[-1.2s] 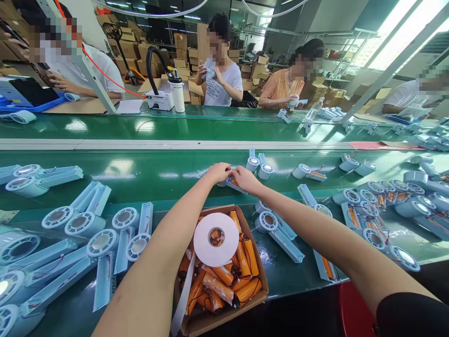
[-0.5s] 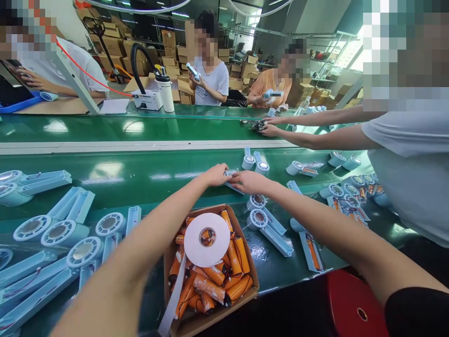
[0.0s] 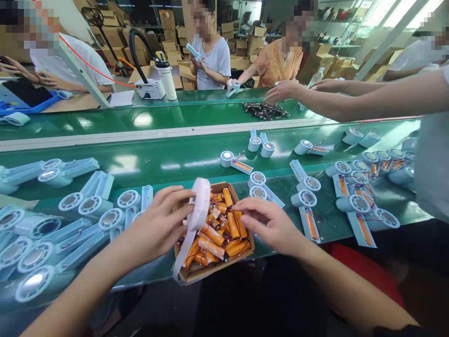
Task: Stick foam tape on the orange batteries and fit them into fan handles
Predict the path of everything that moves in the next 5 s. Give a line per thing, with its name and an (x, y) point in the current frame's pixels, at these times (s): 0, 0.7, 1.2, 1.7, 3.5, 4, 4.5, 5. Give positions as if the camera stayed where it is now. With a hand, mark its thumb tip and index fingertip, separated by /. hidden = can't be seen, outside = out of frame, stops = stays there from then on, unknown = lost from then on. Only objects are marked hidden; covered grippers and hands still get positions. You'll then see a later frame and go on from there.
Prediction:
white foam tape roll: (199, 204) (173, 239) (184, 237) (200, 234) (197, 220) stops
light blue fan housing: (267, 147) (267, 147) (267, 147) (267, 147) (265, 134) (207, 165) (226, 166) (229, 167)
light blue fan housing: (254, 141) (254, 141) (254, 141) (254, 141) (267, 114) (185, 141) stops
orange battery: hidden hidden (241, 216) (233, 225) hidden (320, 164) (236, 148) (235, 162)
left hand: (184, 224)/(198, 214) (177, 256)/(181, 243) (187, 256)/(193, 247) (194, 252)/(205, 241) (260, 149)/(260, 137) (183, 172)/(200, 172) (223, 173)/(223, 173) (227, 159)/(229, 160)
right hand: (238, 221)/(229, 212) (206, 239)/(213, 232) (245, 219)/(251, 205) (235, 230)/(226, 213) unknown

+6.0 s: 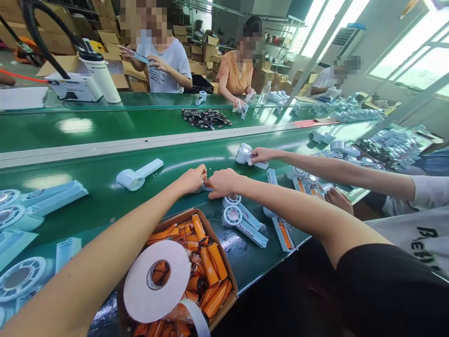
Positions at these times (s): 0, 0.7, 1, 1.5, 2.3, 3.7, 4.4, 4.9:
white foam tape roll: (157, 280) (158, 287) (109, 308) (161, 298) (162, 311) (184, 284) stops
light blue fan housing: (206, 186) (235, 167) stops
light blue fan housing: (138, 175) (138, 175) (138, 175) (138, 175) (138, 175) (194, 182) (208, 178) (216, 176)
orange battery: (208, 183) (242, 171) stops
orange battery: hidden hidden hidden (219, 264) (217, 307) (281, 183) (213, 173) hidden
left hand: (205, 176)/(207, 177) (145, 324)/(162, 293) (122, 333)/(132, 313) (152, 325)/(162, 309) outside/(162, 313) (184, 186)/(189, 183) (196, 181)/(197, 182) unknown
right hand: (210, 196)/(211, 189) (202, 285)/(199, 266) outside (224, 246)/(214, 236) (211, 272)/(199, 256) (282, 186)/(284, 170) (211, 178)/(203, 171) unknown

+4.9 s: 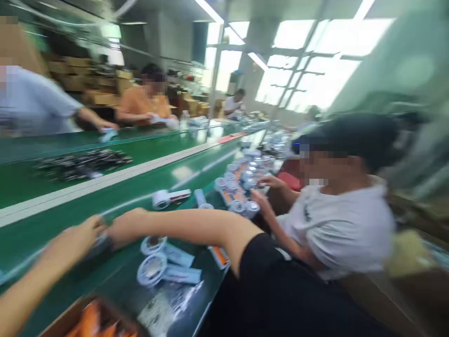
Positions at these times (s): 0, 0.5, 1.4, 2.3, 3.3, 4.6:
light blue fan housing: (112, 236) (119, 229) (143, 216) stops
light blue fan housing: hidden hidden outside outside outside (81, 267)
orange battery: hidden hidden hidden outside (184, 252) (84, 264)

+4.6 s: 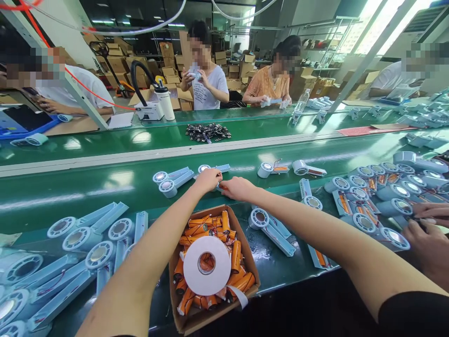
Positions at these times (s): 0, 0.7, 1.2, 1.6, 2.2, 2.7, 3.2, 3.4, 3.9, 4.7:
white foam tape roll: (207, 265) (207, 265) (207, 265) (207, 265) (201, 268) (188, 269) (204, 265) (209, 268) (216, 261) (211, 256)
light blue fan housing: (219, 187) (231, 193) (236, 190) (238, 185) (258, 177) stops
orange battery: (223, 186) (239, 192) (241, 189) (251, 183) (266, 175) stops
orange battery: hidden hidden hidden hidden hidden (233, 259) (255, 245) (242, 244) (241, 228) (326, 217)
left hand: (225, 180)/(221, 180) (232, 183)/(230, 183) (234, 179)/(234, 182) (238, 186)/(239, 177) (197, 291)/(202, 270) (187, 292)/(192, 279) (196, 285)/(206, 273) (194, 289)/(210, 275) (211, 292)/(219, 269) (222, 227)/(223, 222)
right hand: (225, 192)/(223, 188) (234, 190)/(233, 195) (236, 182)/(237, 187) (241, 188)/(241, 185) outside (238, 258)/(231, 255) (245, 265)/(242, 240) (241, 262)/(234, 242) (244, 250)/(240, 222) (327, 220)/(324, 199)

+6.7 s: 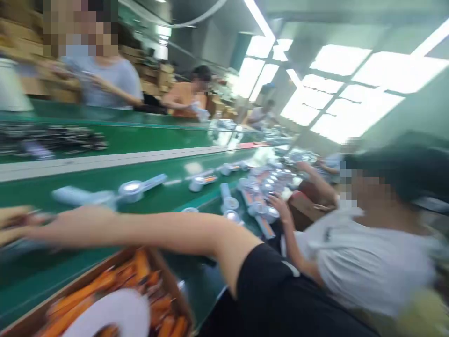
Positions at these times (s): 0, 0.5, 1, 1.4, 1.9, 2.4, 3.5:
white foam tape roll: (109, 323) (109, 323) outside outside outside outside outside
orange battery: hidden hidden hidden hidden hidden (169, 323) (257, 186)

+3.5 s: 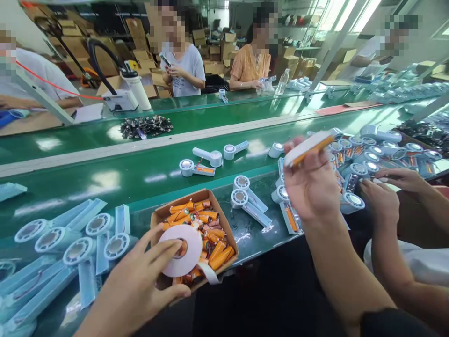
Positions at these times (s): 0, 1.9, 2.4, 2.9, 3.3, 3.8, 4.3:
white foam tape roll: (180, 250) (215, 280) (184, 247) (166, 257) (187, 262) (189, 263) (194, 263)
light blue fan housing: (235, 150) (246, 155) (243, 157) stops
orange battery: (309, 150) hidden (274, 151) stops
orange battery: hidden hidden hidden hidden (217, 251) (224, 234) (215, 241)
left hand: (185, 267)/(185, 248) (244, 145)/(239, 143) (173, 268)/(182, 252) (151, 277)/(159, 266) (168, 285)/(174, 274) (172, 281)/(182, 268) (174, 284)/(187, 280)

